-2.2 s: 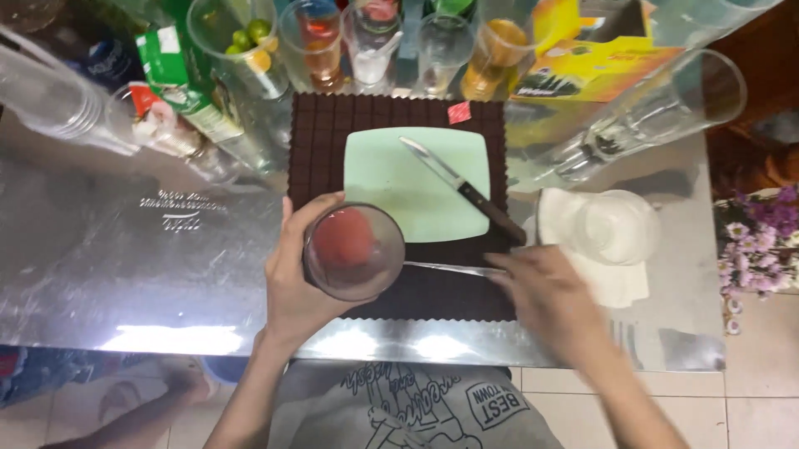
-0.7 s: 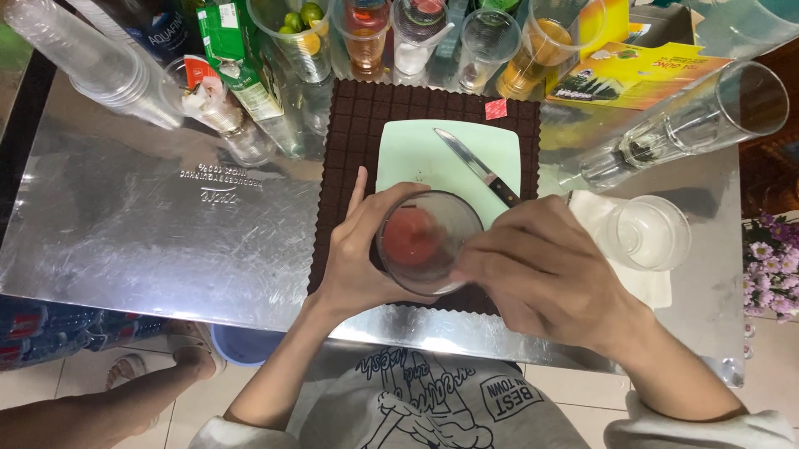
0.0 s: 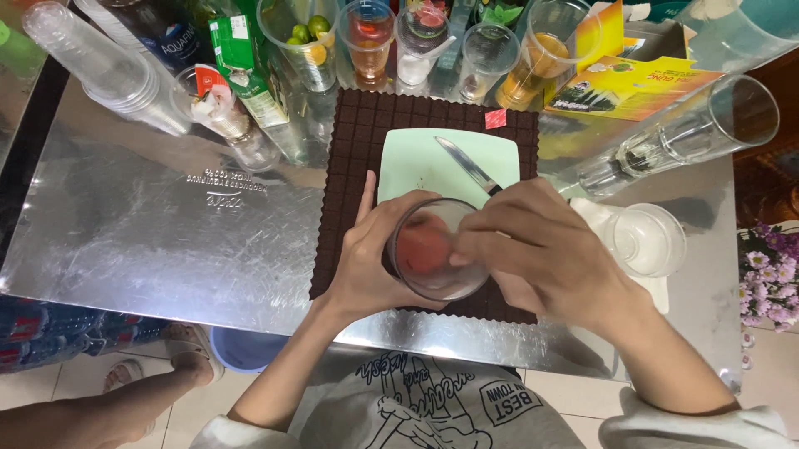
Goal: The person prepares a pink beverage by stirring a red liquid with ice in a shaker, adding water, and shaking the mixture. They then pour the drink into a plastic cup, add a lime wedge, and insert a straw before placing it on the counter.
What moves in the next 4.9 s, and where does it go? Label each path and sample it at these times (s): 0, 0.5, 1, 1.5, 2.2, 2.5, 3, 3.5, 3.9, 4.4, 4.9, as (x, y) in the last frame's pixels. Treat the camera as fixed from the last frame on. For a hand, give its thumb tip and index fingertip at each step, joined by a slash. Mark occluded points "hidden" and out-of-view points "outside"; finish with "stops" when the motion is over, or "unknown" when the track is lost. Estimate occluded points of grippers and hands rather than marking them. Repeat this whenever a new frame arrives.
translucent shaker cup: (436, 248) (438, 248) (441, 248) (428, 240) (381, 252) (327, 272) (321, 308) (321, 292) (360, 284) (366, 269) (439, 247)
long metal spoon: (447, 254) (447, 257) (451, 253) (511, 282) (549, 247) (461, 271) (461, 265) (504, 223) (494, 219) (483, 202) (483, 203)
left hand: (461, 294)/(428, 198) (461, 294)/(432, 198) (464, 299)/(435, 198) (451, 288)/(418, 192) (407, 290)/(364, 209) (364, 302)/(306, 234) (365, 336)/(297, 268) (363, 324)/(299, 251) (393, 321)/(344, 241) (401, 305)/(352, 225) (473, 301)/(432, 192)
right hand: (480, 264)/(466, 265) (489, 272)/(468, 273) (492, 279)/(466, 268) (564, 342)/(558, 317) (626, 265)/(631, 267) (513, 273)/(513, 274) (497, 281)/(509, 267) (531, 264)/(528, 263) (514, 253)/(521, 255) (501, 239)/(505, 231) (497, 250)/(505, 238)

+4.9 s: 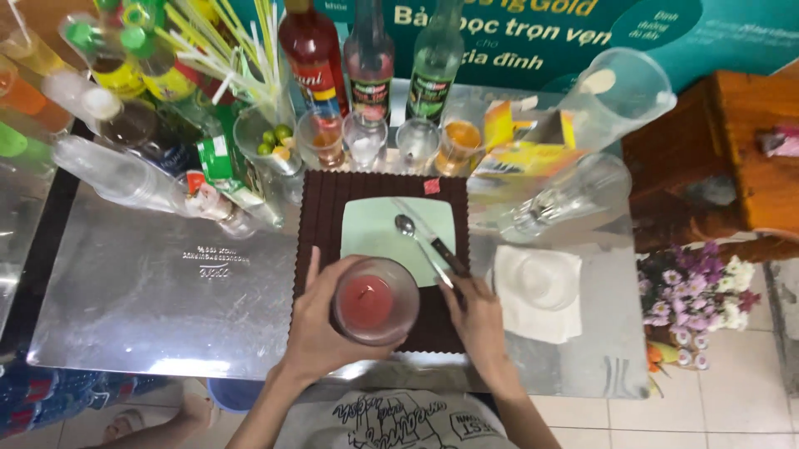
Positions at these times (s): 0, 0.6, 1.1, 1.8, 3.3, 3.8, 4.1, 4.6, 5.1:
translucent shaker cup: (373, 301) (485, 324) (570, 383) outside outside outside outside outside outside
left hand: (402, 338)/(364, 261) (513, 375)/(480, 272) (618, 444)/(547, 329) outside outside outside outside outside outside
right hand: (442, 287)/(448, 276) (501, 351)/(495, 344) (586, 424)/(565, 406) outside outside outside outside outside outside

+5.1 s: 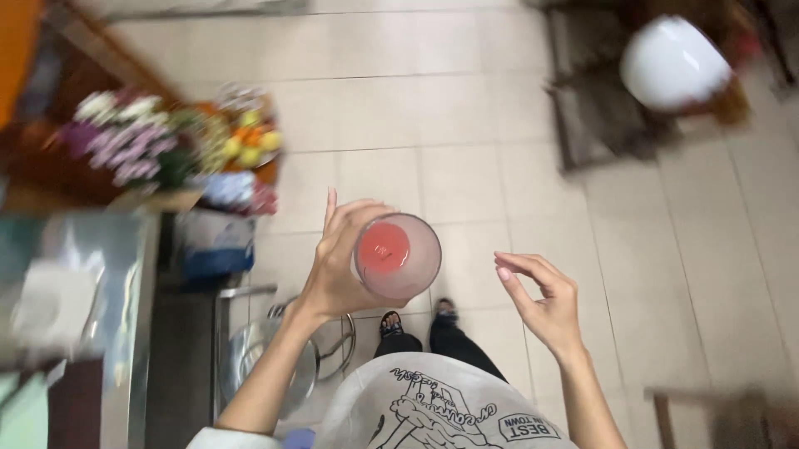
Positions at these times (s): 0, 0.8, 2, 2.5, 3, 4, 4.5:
translucent shaker cup: (396, 254) outside outside outside outside outside outside
left hand: (417, 287)/(392, 214) outside outside outside outside outside outside
right hand: (501, 271)/(498, 257) outside outside outside outside outside outside

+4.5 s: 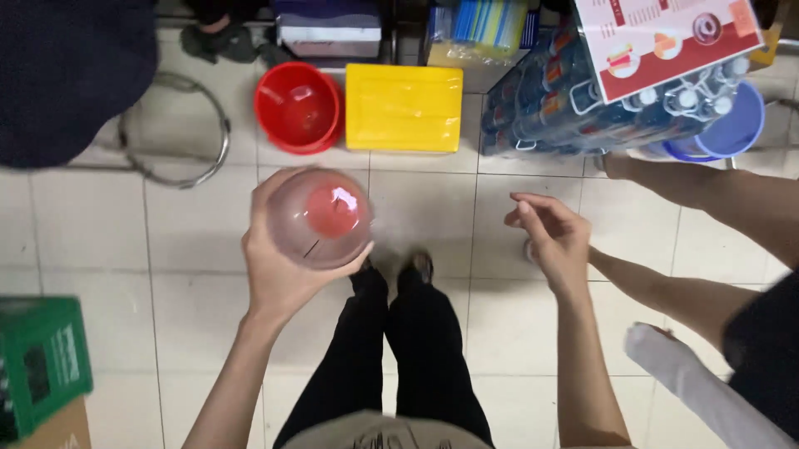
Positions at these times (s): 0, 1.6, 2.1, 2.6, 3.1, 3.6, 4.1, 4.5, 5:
translucent shaker cup: (321, 217) hidden (338, 157) (341, 164) (334, 177) (330, 194) (342, 160) (387, 126) (396, 132)
yellow cooler lid: (403, 107) (429, 61) (507, 47) hidden hidden hidden hidden hidden hidden
clear plastic scoop cup: hidden hidden hidden hidden hidden hidden (386, 116) (407, 99) (417, 105)
right hand: (520, 204)/(514, 198) (495, 103)/(504, 86) (536, 57)/(542, 45) (416, 122)/(407, 110) (413, 118)/(407, 105) (378, 116)/(376, 121) (383, 120)/(376, 108) (417, 116)/(409, 101) (418, 124)/(415, 115)

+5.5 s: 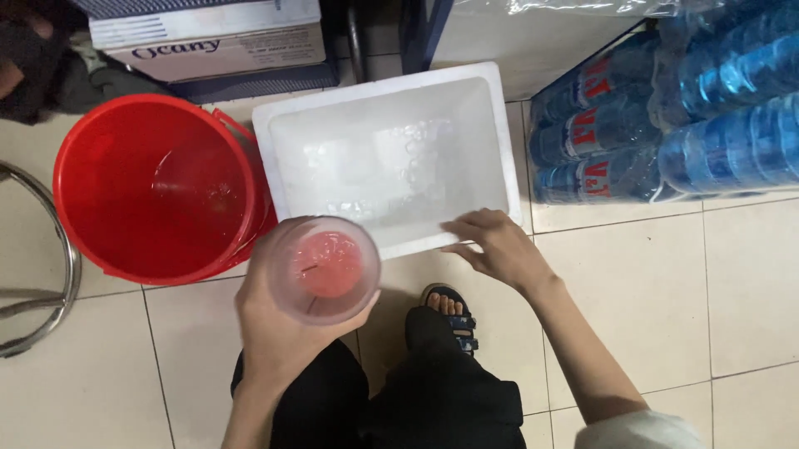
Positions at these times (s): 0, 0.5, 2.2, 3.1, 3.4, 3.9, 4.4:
translucent shaker cup: (323, 269) (337, 294) (279, 374) (300, 370) outside hidden hidden
yellow cooler lid: hidden hidden (556, 150) (485, 142) (504, 155) stops
foam ice box with yellow sides: (388, 162) (469, 155) hidden hidden hidden hidden hidden
left hand: (380, 293)/(312, 227) (387, 321)/(325, 241) (245, 360)/(247, 365) (230, 389)/(258, 344) unknown
right hand: (443, 259)/(441, 228) (535, 233)/(535, 192) (421, 291)/(437, 288) (414, 232)/(394, 267) (533, 337)/(494, 346) outside unknown

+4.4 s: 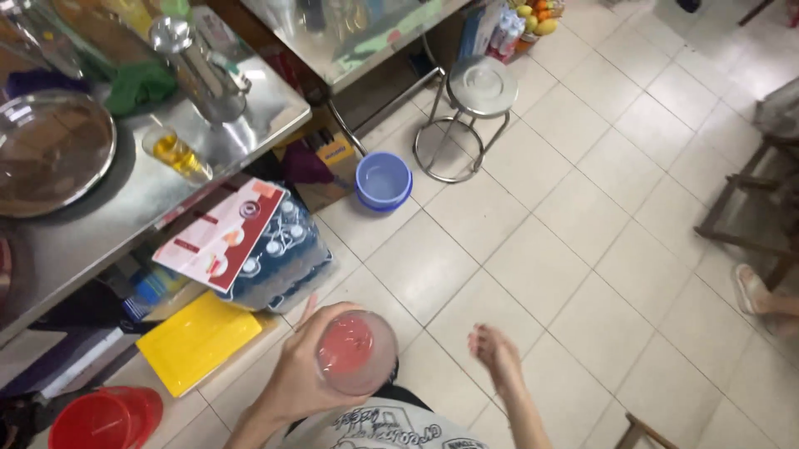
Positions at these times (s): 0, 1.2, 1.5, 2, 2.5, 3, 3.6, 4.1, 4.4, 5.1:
translucent shaker cup: (355, 350) (524, 27) (526, 0) outside outside outside outside outside outside outside
left hand: (375, 393)/(354, 308) (550, 41)/(515, 15) (551, 11)/outside outside outside outside outside outside outside outside
right hand: (483, 329)/(473, 328) (572, 196)/(585, 210) (584, 39)/(575, 54) outside outside outside outside outside outside outside

